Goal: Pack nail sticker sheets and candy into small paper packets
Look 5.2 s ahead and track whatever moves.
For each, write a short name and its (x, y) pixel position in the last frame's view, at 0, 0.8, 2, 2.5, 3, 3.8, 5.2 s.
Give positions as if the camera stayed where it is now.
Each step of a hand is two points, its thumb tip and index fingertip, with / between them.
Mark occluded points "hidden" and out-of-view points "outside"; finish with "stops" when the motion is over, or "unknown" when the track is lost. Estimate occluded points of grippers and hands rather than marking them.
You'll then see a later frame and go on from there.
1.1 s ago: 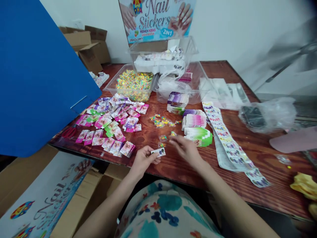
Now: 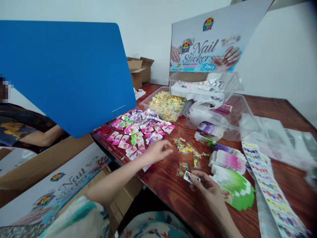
folded nail sticker sheet: (191, 177) (193, 178) (189, 179) (186, 181) (186, 180) hidden hidden
left hand: (174, 153)/(172, 149) (158, 136)/(160, 128) (181, 182)/(183, 176) (183, 183)/(183, 176) (183, 183)/(183, 176) (184, 183)/(183, 176) (182, 181)/(177, 175)
right hand: (191, 177)/(191, 173) (193, 177)/(193, 168) (187, 178)/(186, 175) (186, 179)/(182, 180) (187, 182)/(184, 174) (185, 182)/(175, 169) (185, 179)/(183, 176)

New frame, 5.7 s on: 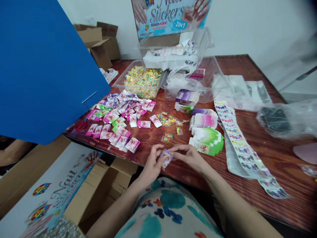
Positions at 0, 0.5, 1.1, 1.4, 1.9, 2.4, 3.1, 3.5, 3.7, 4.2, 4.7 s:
purple paper packet: (166, 158) (166, 158) (162, 160) (159, 159) (159, 159) (160, 160) (152, 155) (139, 152) stops
pink paper packet: (144, 124) (144, 124) (144, 124) (144, 124) (144, 124) (144, 124) (144, 124) (144, 124) (142, 124) (153, 151) (160, 155)
left hand: (167, 155)/(164, 148) (167, 158)/(167, 149) (164, 154)/(162, 148) (160, 156)/(159, 150) (160, 157)/(163, 152) (162, 157)/(164, 153) (151, 156)/(148, 148) (146, 163)/(150, 157) (151, 162)/(156, 156) (157, 150)/(156, 147) (168, 156)/(163, 152)
right hand: (170, 153)/(167, 153) (170, 154)/(168, 155) (167, 158)/(161, 152) (164, 156)/(161, 151) (165, 156)/(161, 155) (166, 158)/(162, 157) (155, 153)/(154, 150) (145, 129)/(144, 127) (143, 127)/(143, 127) (180, 148)/(177, 142) (231, 128)/(226, 123)

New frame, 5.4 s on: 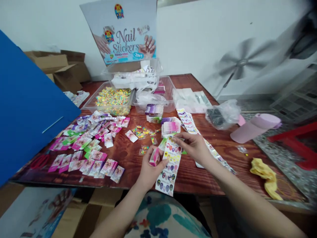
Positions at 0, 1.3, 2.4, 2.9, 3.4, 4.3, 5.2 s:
pink paper packet: (155, 157) (135, 160) (131, 169) (133, 166) (136, 166) (144, 168) (139, 168)
nail sticker sheet: (169, 167) (151, 168) (145, 171) (144, 165) (144, 163) (145, 163) hidden
small clear candy sachet: (142, 152) (142, 152) (142, 152) (144, 161) (145, 163) hidden hidden
left hand: (169, 159)/(160, 156) (149, 164)/(143, 161) (143, 172)/(137, 170) (143, 166)/(137, 164) (145, 165)/(140, 165) (146, 169)/(141, 167) (144, 169)/(139, 164)
right hand: (173, 141)/(171, 142) (158, 162)/(149, 158) (145, 158)/(143, 158) (144, 159)/(145, 160) (148, 161)/(149, 160) (141, 161)/(142, 159) (144, 163)/(134, 163)

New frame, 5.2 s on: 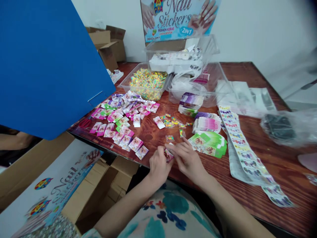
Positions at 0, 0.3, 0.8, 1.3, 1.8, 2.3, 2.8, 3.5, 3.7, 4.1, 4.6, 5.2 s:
pink paper packet: (168, 155) (169, 153) (171, 156) (169, 156) (167, 157) (168, 158) (165, 158) (141, 151) stops
purple paper packet: hidden hidden hidden hidden hidden hidden hidden hidden hidden hidden (154, 118) (171, 155)
left hand: (170, 157)/(166, 151) (171, 155)/(166, 146) (177, 160)/(170, 152) (174, 160)/(168, 154) (172, 158)/(164, 150) (173, 161)/(165, 150) (169, 160)/(162, 151) (143, 157)/(143, 156) (142, 155)/(140, 154) (140, 118)/(137, 111) (157, 120)/(148, 118) (171, 161)/(170, 154)
right hand: (174, 152)/(164, 148) (174, 150)/(172, 139) (173, 154)/(171, 148) (173, 154)/(171, 152) (170, 156)/(167, 152) (171, 153)/(167, 152) (167, 160)/(161, 154) (144, 147)/(145, 146) (165, 141)/(164, 142) (215, 144)/(212, 143) (266, 142)/(259, 142) (245, 129)/(243, 131)

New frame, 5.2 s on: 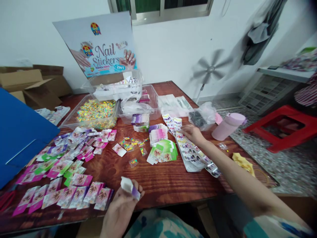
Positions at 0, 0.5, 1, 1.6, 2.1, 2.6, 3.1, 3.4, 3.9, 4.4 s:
purple paper packet: (130, 188) (128, 189) (136, 208) (131, 209) (128, 214) (130, 209) (127, 216) (129, 214) (130, 201) (135, 196)
nail sticker sheet: (187, 145) (168, 176) (140, 179) (138, 191) (137, 190) (140, 183) (137, 189) (135, 188) (128, 180) (134, 176)
small clear candy sachet: (133, 162) (133, 162) (133, 162) (133, 162) (133, 162) (133, 162) (133, 162) (133, 162) (133, 164) (135, 173)
left hand: (131, 195)/(130, 186) (128, 170)/(135, 186) (141, 183)/(144, 191) (137, 185)/(140, 187) (135, 190)/(139, 188) (136, 186)/(137, 192) (131, 184)/(134, 198) (132, 191)/(133, 190) (125, 182)/(129, 184) (129, 176)/(134, 177)
right hand: (179, 132)/(179, 133) (165, 148)/(163, 150) (143, 168)/(139, 169) (143, 181)/(135, 177) (144, 178)/(135, 178) (142, 179)/(136, 177) (148, 188)/(134, 190) (138, 166)/(133, 166) (130, 164)/(131, 165) (132, 174)/(133, 168)

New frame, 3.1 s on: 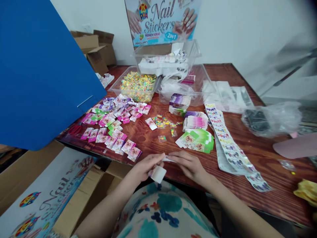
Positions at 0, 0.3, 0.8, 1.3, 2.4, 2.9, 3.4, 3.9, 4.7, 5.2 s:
purple paper packet: (157, 173) (156, 173) (158, 165) (163, 164) (167, 155) (168, 157) (168, 155) (161, 153) (161, 151) (163, 149)
nail sticker sheet: (168, 159) (164, 157) (158, 149) (165, 148) (173, 149) (173, 151) hidden hidden hidden hidden
small clear candy sachet: (162, 138) (162, 138) (163, 139) (166, 146) hidden hidden hidden hidden hidden hidden
left hand: (164, 152)/(163, 164) (162, 159)/(161, 158) (157, 149)/(157, 152) (162, 146)/(164, 149) (171, 158)/(167, 149) (170, 159)/(168, 150) (169, 158)/(167, 149) (164, 156)/(159, 147) (165, 155)/(158, 146) (166, 154)/(160, 144)
right hand: (179, 162)/(167, 158) (171, 141)/(165, 139) (162, 137)/(162, 139) (165, 145)/(165, 141) (170, 147)/(170, 146) (170, 151)/(170, 149) (173, 151)/(165, 145) (174, 140)/(170, 138) (178, 137)/(176, 138) (169, 149)/(165, 145)

